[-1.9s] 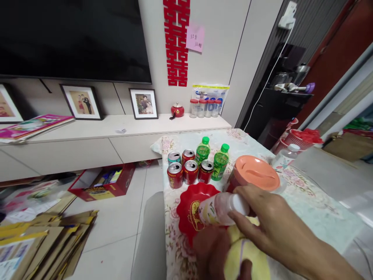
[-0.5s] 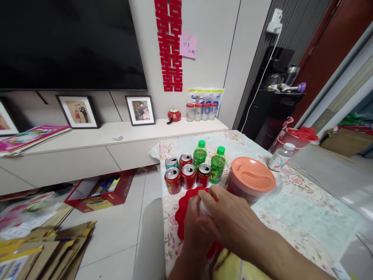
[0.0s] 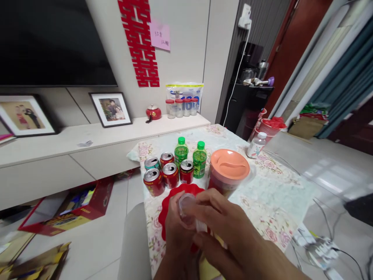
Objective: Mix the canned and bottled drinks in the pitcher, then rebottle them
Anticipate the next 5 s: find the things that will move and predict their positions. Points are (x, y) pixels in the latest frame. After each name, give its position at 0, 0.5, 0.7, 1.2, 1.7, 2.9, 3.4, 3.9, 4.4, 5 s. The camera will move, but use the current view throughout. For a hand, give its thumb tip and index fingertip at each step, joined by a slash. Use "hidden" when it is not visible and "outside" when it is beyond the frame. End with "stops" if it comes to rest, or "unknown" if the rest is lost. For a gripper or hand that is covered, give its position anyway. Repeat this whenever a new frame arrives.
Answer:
small clear plastic bottle: (185, 212) (187, 210) (187, 211) (188, 203) (189, 200) (189, 199) stops
white bottle cap: (201, 226) (248, 204) (246, 207) (245, 210) (245, 210) hidden hidden hidden hidden hidden
clear pitcher with orange lid: (227, 174) (227, 174) (227, 174) (227, 174) (227, 175) (222, 186) (221, 189) hidden hidden (219, 186)
right hand: (200, 229)/(184, 222) (245, 205)/(246, 201) (243, 211)/(243, 203) (257, 182)/(253, 176) (253, 168)/(255, 180) (249, 167)/(257, 178) (246, 169)/(248, 170) unknown

